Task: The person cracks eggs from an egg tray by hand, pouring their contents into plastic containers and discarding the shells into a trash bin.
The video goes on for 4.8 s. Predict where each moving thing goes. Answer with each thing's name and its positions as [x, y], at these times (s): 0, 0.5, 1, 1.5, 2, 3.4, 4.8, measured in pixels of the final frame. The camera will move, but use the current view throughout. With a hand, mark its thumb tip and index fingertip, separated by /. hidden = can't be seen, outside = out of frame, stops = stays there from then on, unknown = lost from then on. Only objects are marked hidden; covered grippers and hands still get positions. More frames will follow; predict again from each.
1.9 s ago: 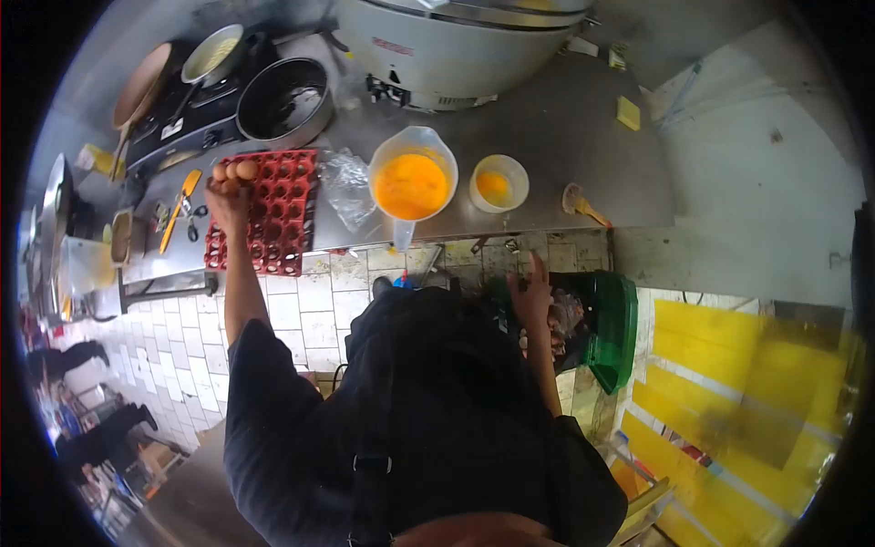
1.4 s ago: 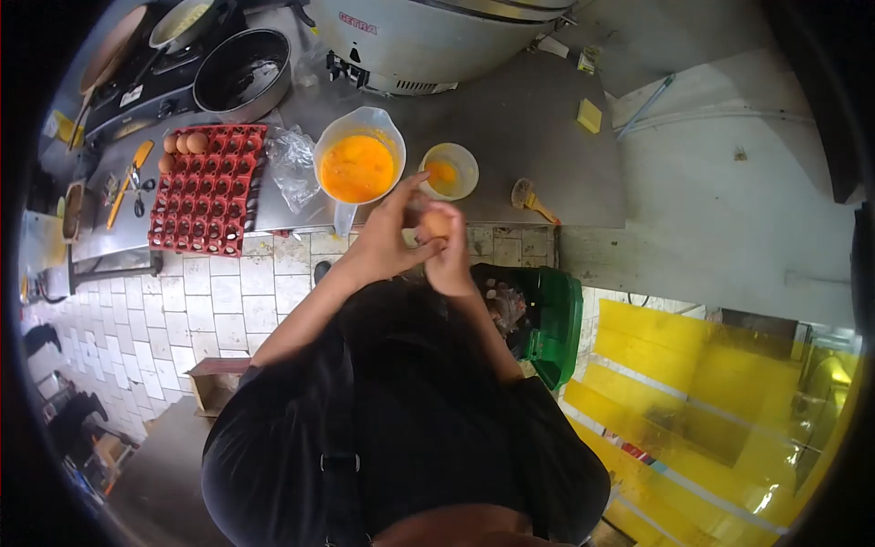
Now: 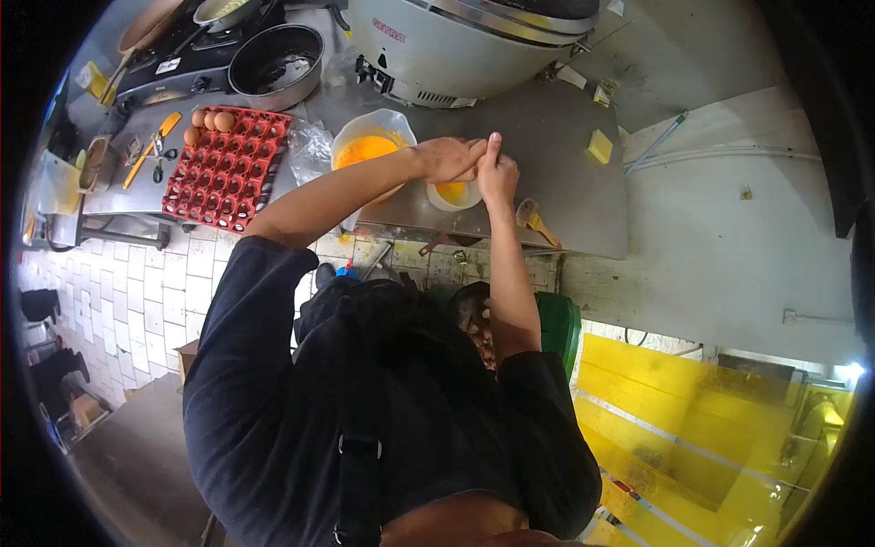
brown egg: [191, 135] [191, 135] [177, 133] [163, 131] [414, 200] hidden hidden
left hand: [471, 174]/[483, 149] [491, 184]/[507, 150] [223, 119]/[210, 110] [186, 128]/[163, 121] [373, 219]/[360, 165] [468, 174]/[479, 153] [231, 115]/[217, 107]
right hand: [493, 135]/[480, 159] [504, 156]/[488, 154] [479, 282]/[476, 284] [461, 250]/[480, 241] [414, 202]/[434, 175] [477, 144]/[480, 157] [476, 275]/[518, 273]

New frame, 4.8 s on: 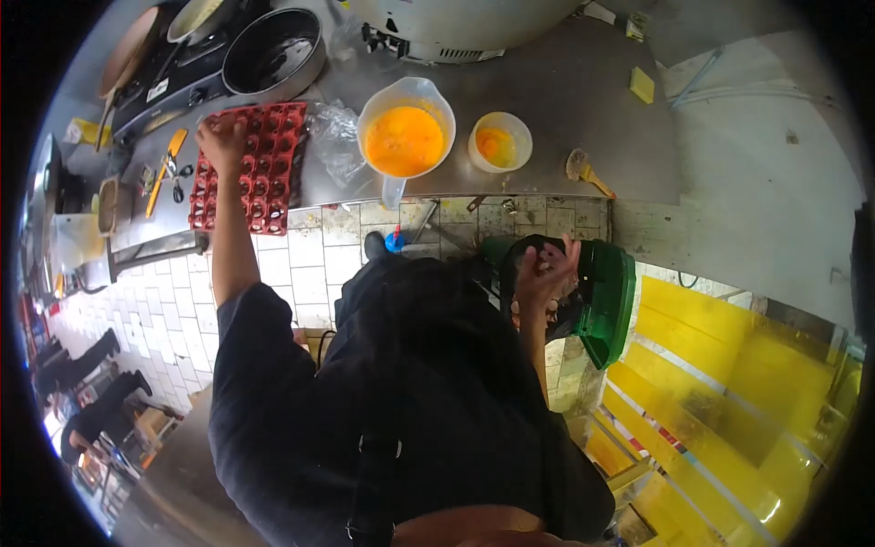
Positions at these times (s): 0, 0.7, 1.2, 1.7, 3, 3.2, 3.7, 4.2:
brown egg: [237, 126] [545, 196] [548, 157] [524, 134] [521, 132] [514, 135] hidden hidden
left hand: [237, 119]/[219, 116] [510, 196]/[506, 159] [529, 176]/[535, 143] [507, 139]/[516, 115] [508, 138]/[506, 116] [507, 136]/[514, 113] [268, 150]/[260, 140] [218, 146]/[193, 147]
right hand: [534, 246]/[578, 241] [529, 189]/[550, 173] [558, 149]/[550, 141] [524, 131]/[516, 115] [525, 121]/[524, 121] [520, 120]/[518, 121] [577, 269]/[594, 269] [496, 137]/[509, 135]

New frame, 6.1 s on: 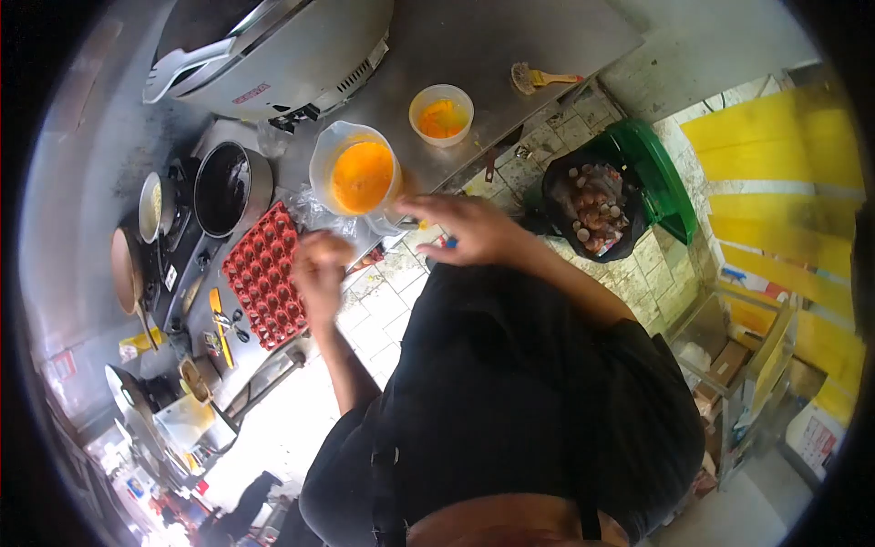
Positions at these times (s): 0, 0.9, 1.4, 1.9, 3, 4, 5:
brown egg: [332, 250] [494, 129] [443, 98] [434, 104] hidden hidden hidden
brown egg: [314, 248] [408, 155] hidden hidden [507, 168] hidden hidden
left hand: [322, 250]/[324, 236] [422, 152]/[414, 143] [456, 113]/[433, 86] [440, 107]/[419, 92] [500, 161]/[478, 125] [448, 111]/[435, 77] [362, 250]/[348, 231]
right hand: [429, 242]/[412, 197] [486, 135]/[490, 112] [439, 57]/[424, 94] [414, 67]/[442, 96] [517, 184]/[522, 142] [432, 61]/[431, 95] [517, 144]/[524, 121]

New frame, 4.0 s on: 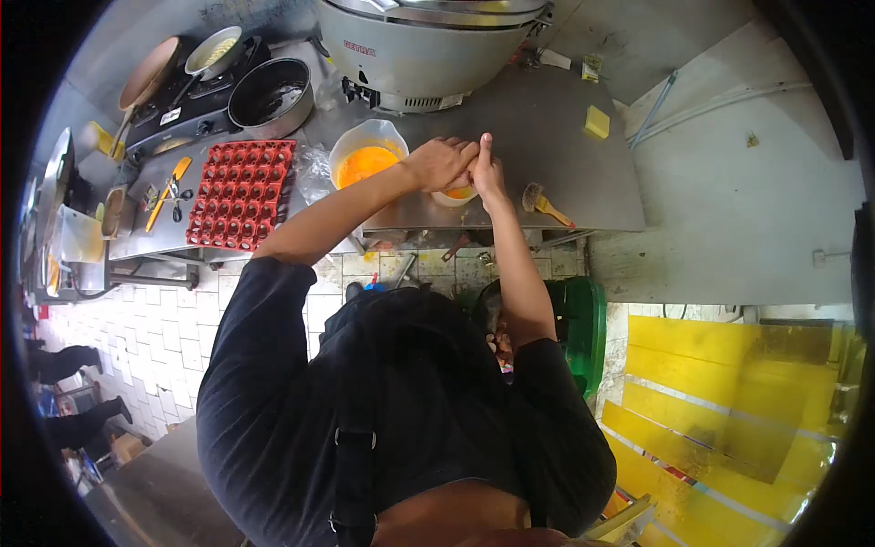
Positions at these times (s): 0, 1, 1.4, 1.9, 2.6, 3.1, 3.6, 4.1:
small translucent plastic cup: [455, 193] [455, 193] [450, 183] [460, 183] [404, 153] [388, 134] [466, 183] [439, 169]
left hand: [467, 176]/[478, 147] [336, 218]/[337, 198] [319, 222]/[317, 206] [294, 249]/[293, 233] [309, 236]/[310, 219] [294, 251]/[292, 238] [269, 282]/[264, 279] [276, 344]/[272, 343]
right hand: [485, 135]/[463, 158] [493, 236]/[510, 224] [436, 216]/[465, 199] [446, 198]/[470, 183] [394, 182]/[420, 137] [370, 152]/[364, 134] [462, 195]/[490, 192] [391, 245]/[413, 233]

